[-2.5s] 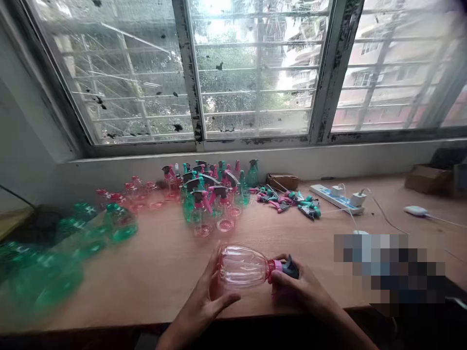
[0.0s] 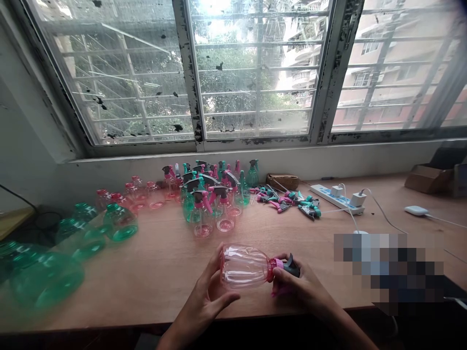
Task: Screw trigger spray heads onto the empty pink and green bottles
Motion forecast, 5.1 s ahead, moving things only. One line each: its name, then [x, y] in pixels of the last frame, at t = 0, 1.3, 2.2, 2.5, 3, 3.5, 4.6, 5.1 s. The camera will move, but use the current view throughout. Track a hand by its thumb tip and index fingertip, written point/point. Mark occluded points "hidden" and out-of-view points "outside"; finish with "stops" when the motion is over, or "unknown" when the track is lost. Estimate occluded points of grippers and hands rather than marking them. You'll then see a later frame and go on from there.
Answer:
clear pink bottle: [244, 266] [243, 264] [244, 259] [244, 259] [244, 262] [245, 259] [243, 279] [239, 265]
pink and black trigger spray head: [287, 268] [287, 269] [287, 267] [287, 268] [286, 270] [288, 269] [286, 273] [283, 256]
left hand: [235, 290]/[223, 246] [231, 281]/[222, 244] [225, 272]/[228, 254] [228, 274]/[227, 258] [227, 275]/[227, 259] [228, 274]/[228, 256] [238, 312]/[227, 258] [233, 286]/[226, 250]
right hand: [274, 269]/[273, 270] [273, 268]/[272, 269] [273, 267]/[272, 266] [272, 268]/[272, 268] [272, 269]/[273, 272] [274, 264]/[273, 274] [273, 278]/[271, 275] [286, 261]/[280, 257]

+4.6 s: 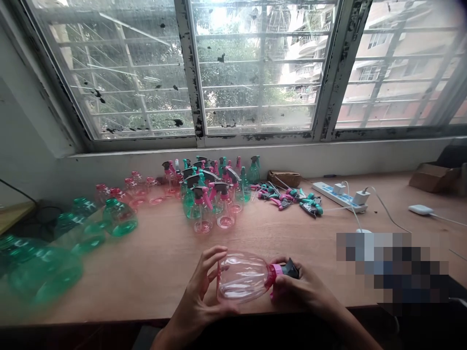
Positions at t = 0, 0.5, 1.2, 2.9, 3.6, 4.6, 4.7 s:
clear pink bottle: [243, 277] [240, 263] [250, 216] [248, 212] stops
pink and black trigger spray head: [287, 271] [285, 254] [256, 191] [253, 188] stops
clear green bottle: [47, 274] [47, 274] [47, 274] [238, 269] [240, 270] [244, 273] [243, 272]
teal and black trigger spray head: hidden hidden hidden [335, 205] [341, 241] [290, 256] [292, 257]
left hand: [237, 310]/[226, 255] [232, 284]/[226, 247] [228, 292]/[248, 280] [242, 291]/[233, 245] [240, 292]/[235, 246] [244, 302]/[230, 243] [243, 303]/[232, 248]
right hand: [273, 276]/[271, 273] [287, 259]/[281, 255] [252, 192]/[256, 196] [350, 207]/[330, 188] [369, 245]/[331, 219] [276, 268]/[272, 256] [275, 271]/[272, 260]

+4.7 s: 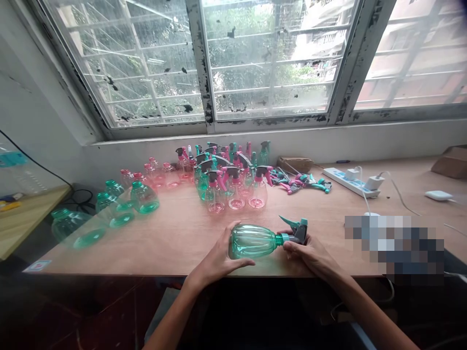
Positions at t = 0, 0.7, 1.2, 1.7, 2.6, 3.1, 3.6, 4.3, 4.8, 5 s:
teal and black trigger spray head: [298, 231] [299, 234] [303, 237] [303, 237] [303, 236] [304, 234] [305, 236] [305, 236] [308, 238] [309, 236]
left hand: [253, 266]/[243, 223] [251, 264]/[242, 220] [248, 249]/[240, 219] [251, 262]/[234, 217] [251, 260]/[236, 217] [250, 256]/[236, 216] [251, 258]/[237, 216] stops

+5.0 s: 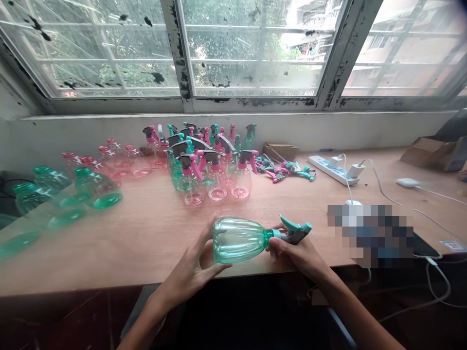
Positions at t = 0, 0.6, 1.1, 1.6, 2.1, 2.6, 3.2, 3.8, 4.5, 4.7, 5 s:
left hand: [228, 264]/[211, 212] [231, 271]/[213, 213] [229, 269]/[211, 212] [228, 268]/[216, 215] [226, 262]/[215, 214] [224, 260]/[213, 215] [229, 273]/[210, 213] [229, 271]/[215, 215] [226, 268]/[210, 215] [227, 269]/[214, 216] [227, 274]/[210, 215]

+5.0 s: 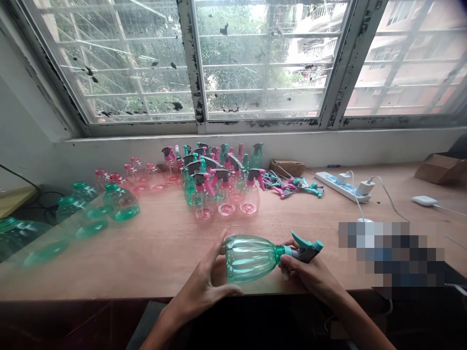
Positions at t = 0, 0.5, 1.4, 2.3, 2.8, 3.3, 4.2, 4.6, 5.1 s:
left hand: [239, 290]/[222, 229] [239, 290]/[226, 231] [240, 285]/[225, 229] [240, 286]/[224, 229] [238, 284]/[225, 230] [237, 281]/[226, 231] [237, 282]/[227, 231] [238, 285]/[224, 231] [234, 280]/[225, 231]

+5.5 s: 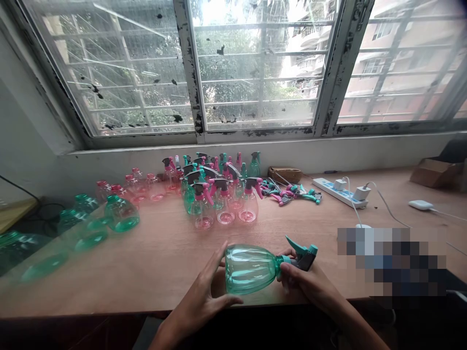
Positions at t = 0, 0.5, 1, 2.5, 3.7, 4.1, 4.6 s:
left hand: [238, 299]/[224, 239] [239, 295]/[225, 240] [237, 287]/[226, 240] [238, 300]/[222, 239] [238, 301]/[228, 243] [237, 304]/[227, 244] [235, 300]/[223, 241]

